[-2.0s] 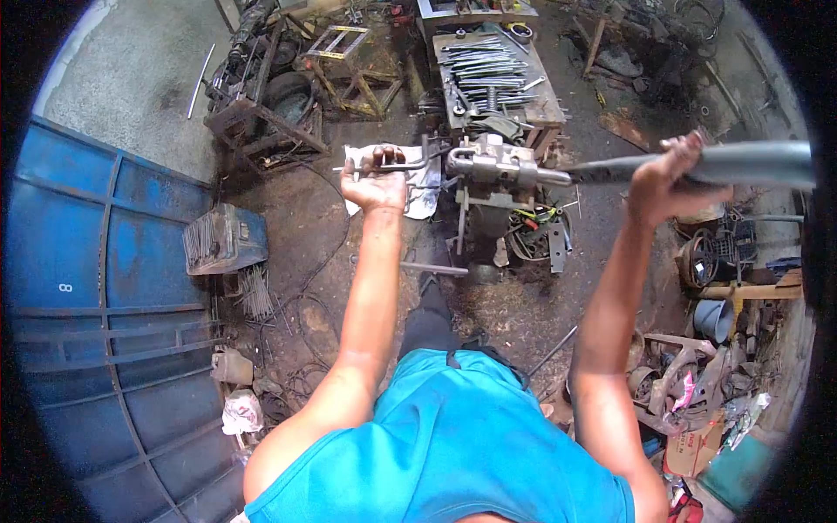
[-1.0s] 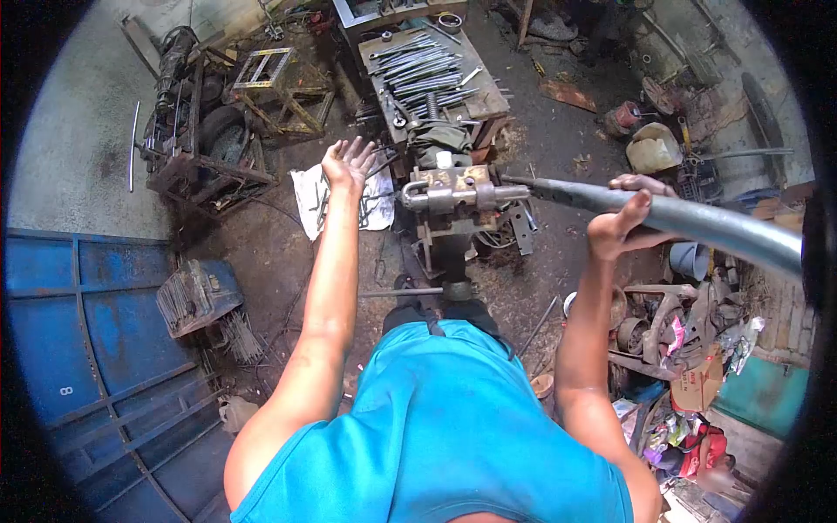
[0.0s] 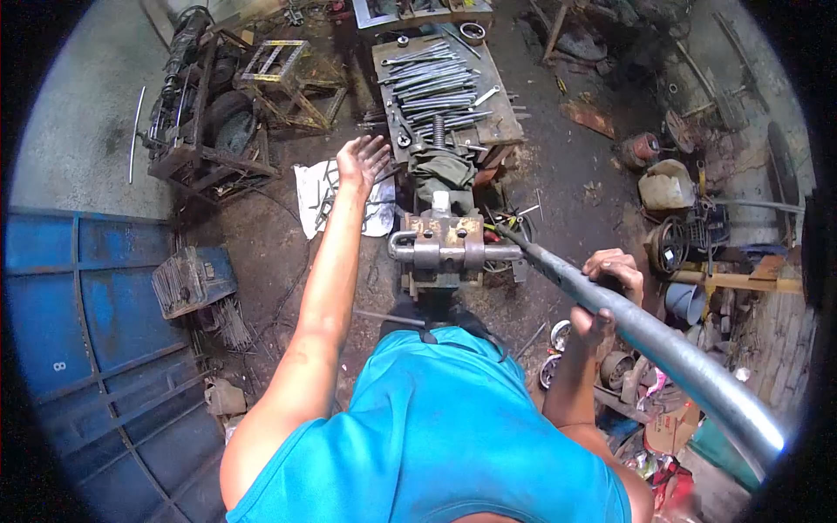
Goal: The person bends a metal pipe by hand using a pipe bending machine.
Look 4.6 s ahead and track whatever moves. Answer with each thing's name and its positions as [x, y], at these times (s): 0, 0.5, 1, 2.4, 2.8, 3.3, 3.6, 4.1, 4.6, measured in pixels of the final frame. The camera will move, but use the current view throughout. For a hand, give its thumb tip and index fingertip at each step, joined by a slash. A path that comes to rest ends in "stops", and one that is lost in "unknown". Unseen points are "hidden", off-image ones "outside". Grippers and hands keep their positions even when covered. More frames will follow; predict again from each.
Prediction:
long steel lever pipe: [615, 311] [619, 310] [681, 330] [496, 287] [501, 250] [508, 260] [513, 268] [523, 282] [523, 282]
left hand: [357, 139]/[369, 136] [381, 141]/[397, 136] [541, 258]/[552, 287] [521, 271]/[515, 265] [521, 267]/[513, 253] [462, 233]/[469, 223] [396, 97]/[396, 97] [414, 107]/[413, 100] [413, 108]/[410, 101]
right hand: [600, 316]/[607, 265] [592, 287]/[603, 284] [686, 378]/[703, 355] [495, 313]/[502, 304] [512, 259]/[501, 247] [499, 252]/[495, 244] [449, 103]/[454, 105] [460, 123]/[467, 122] [453, 120]/[461, 117]

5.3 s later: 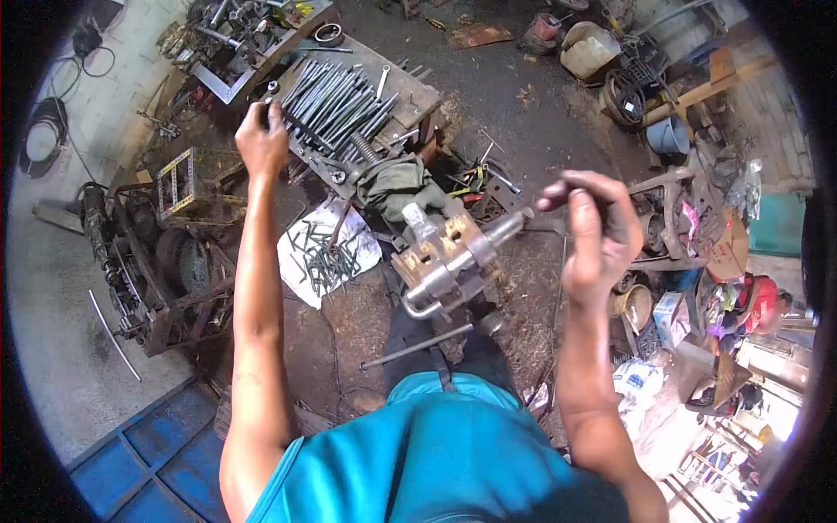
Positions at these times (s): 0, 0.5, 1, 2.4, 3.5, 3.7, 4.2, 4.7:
long steel lever pipe: [549, 225] [549, 225] [549, 225] [598, 321] [726, 247] [723, 258] [716, 251] [702, 273]
short straight metal rod: [301, 128] [522, 331] [516, 332] [480, 348] [492, 327] stops
left hand: [275, 103]/[269, 102] [512, 322]/[505, 313] [524, 339]/[521, 325] [488, 357]/[487, 350] [495, 328]/[499, 319] stops
right hand: [582, 192]/[569, 176] [540, 339]/[534, 317] [536, 342]/[525, 332] [597, 348]/[610, 318] [669, 317]/[668, 298] [669, 318]/[667, 302] [668, 313]/[663, 299] [654, 319]/[652, 304]

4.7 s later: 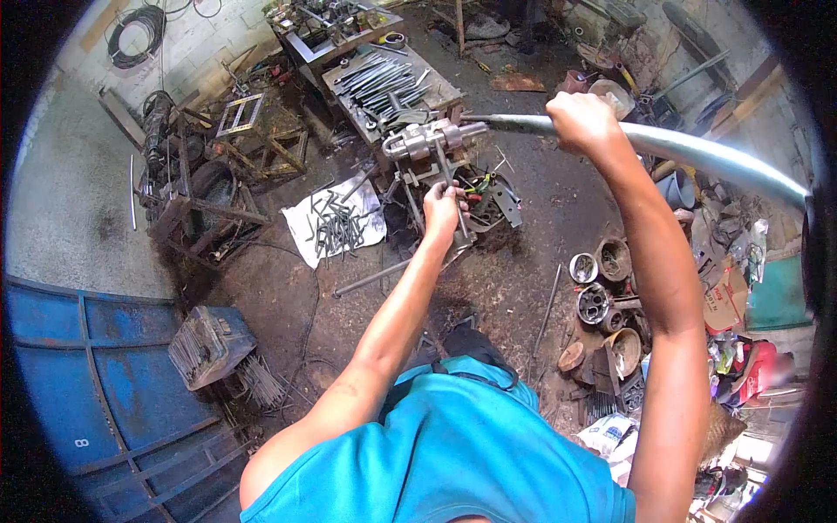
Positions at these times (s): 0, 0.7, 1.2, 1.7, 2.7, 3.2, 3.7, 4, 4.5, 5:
long steel lever pipe: [628, 136] [634, 136] [631, 136] [632, 113] [627, 138] [629, 115] [636, 159] [643, 160] [629, 192] [619, 216]
left hand: [452, 187]/[457, 185] [451, 191]/[458, 188] [450, 184]/[456, 182] [449, 180]/[454, 178] [439, 180]/[459, 187] [453, 177]/[467, 194] [450, 181]/[472, 199] [448, 183]/[462, 203] [449, 176]/[461, 199] [446, 173]/[459, 194]
right hand: [570, 133]/[565, 124] [570, 131]/[562, 124] [566, 133]/[560, 124] [569, 122]/[560, 112] [562, 134]/[556, 125] [564, 128]/[556, 117] [562, 142]/[557, 135] [564, 144]/[558, 137] [558, 154]/[556, 154] [563, 174]/[560, 167]

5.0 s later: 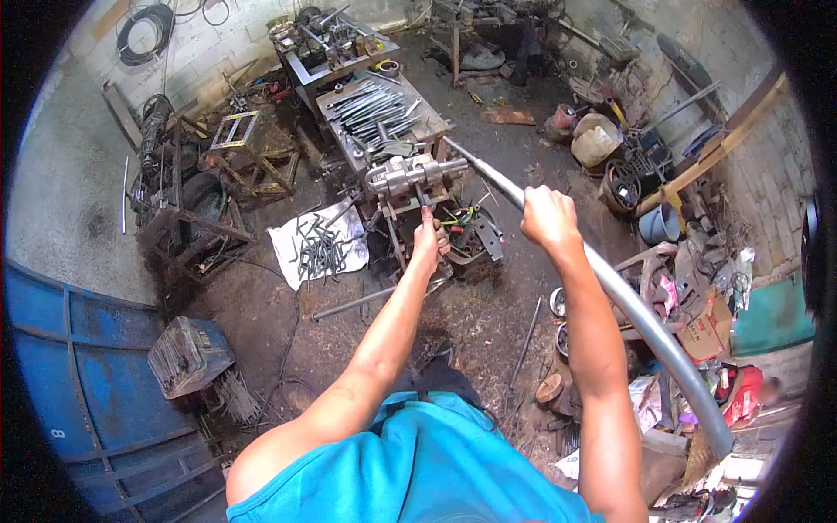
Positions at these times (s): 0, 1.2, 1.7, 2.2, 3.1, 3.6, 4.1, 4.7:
long steel lever pipe: [588, 258] [577, 249] [574, 242] [582, 246] stops
left hand: [424, 208]/[436, 229] [425, 240]/[430, 245] [426, 234]/[425, 241] [427, 226]/[429, 232] stops
right hand: [536, 215]/[534, 208] [522, 218]/[534, 194] [514, 214]/[533, 189] [464, 265]/[461, 257] [436, 253]/[437, 251] [434, 245]/[431, 246] [433, 244]/[429, 245] [436, 244]/[436, 244]

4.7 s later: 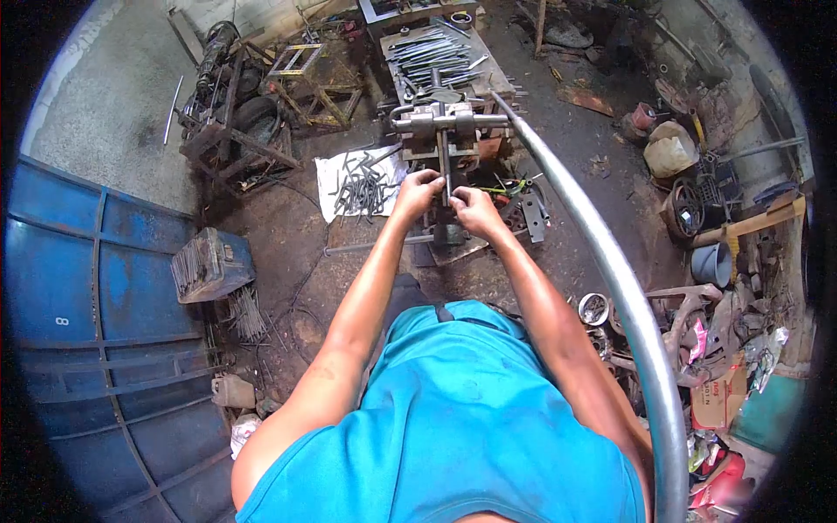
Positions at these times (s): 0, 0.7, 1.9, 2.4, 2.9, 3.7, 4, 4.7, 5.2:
long steel lever pipe: [602, 239] [602, 239] [602, 239] [602, 239] [630, 302] [653, 331] [646, 298] [587, 339] [585, 366]
left hand: [442, 181]/[443, 182] [442, 182]/[441, 181] [414, 168]/[400, 144] [405, 163]/[395, 134] [552, 243]/[593, 187] [611, 224]/[615, 221] [607, 232]/[611, 227] [584, 281]/[576, 268] [588, 345]/[572, 312]
right hand: [452, 201]/[453, 201] [452, 200]/[454, 200] [454, 199]/[454, 203] [463, 202]/[471, 207] [650, 414]/[704, 403] [665, 515]/[671, 508] [672, 499]/[691, 487] [573, 497]/[591, 500] outside/[589, 510]

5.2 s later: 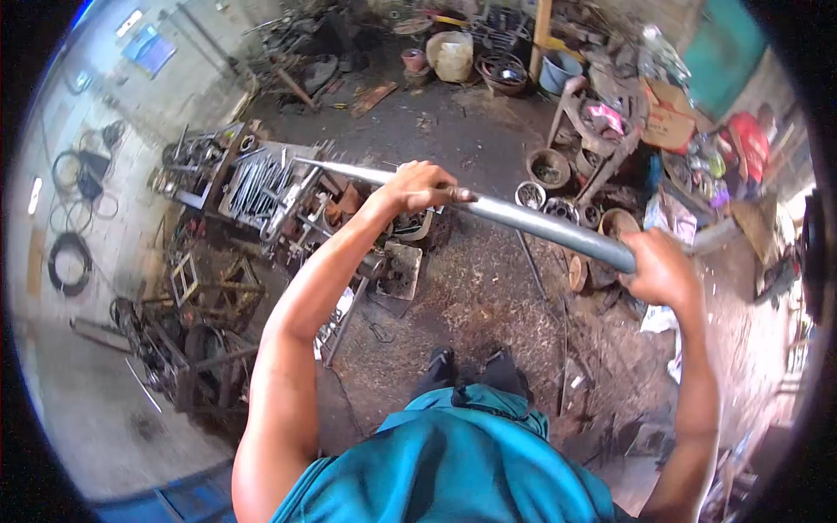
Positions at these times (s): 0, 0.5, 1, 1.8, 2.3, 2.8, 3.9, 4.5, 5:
long steel lever pipe: [490, 208] [496, 210] [497, 213] [445, 221] [477, 234] [463, 243] [436, 222] [399, 205] [398, 205]
left hand: [468, 197]/[449, 199] [463, 218]/[461, 208] [454, 217]/[458, 208] [472, 240]/[469, 233] [504, 263]/[505, 257] [517, 269]/[513, 268] [396, 185]/[364, 176] [359, 170]/[363, 177] [357, 168]/[367, 178]
right hand: [641, 277]/[627, 254] [637, 277]/[630, 264] [635, 284]/[632, 265] [576, 302]/[576, 286] [576, 303]/[576, 297] [555, 295]/[554, 289] [532, 294]/[535, 280] [476, 253]/[480, 246] [478, 258]/[482, 248]

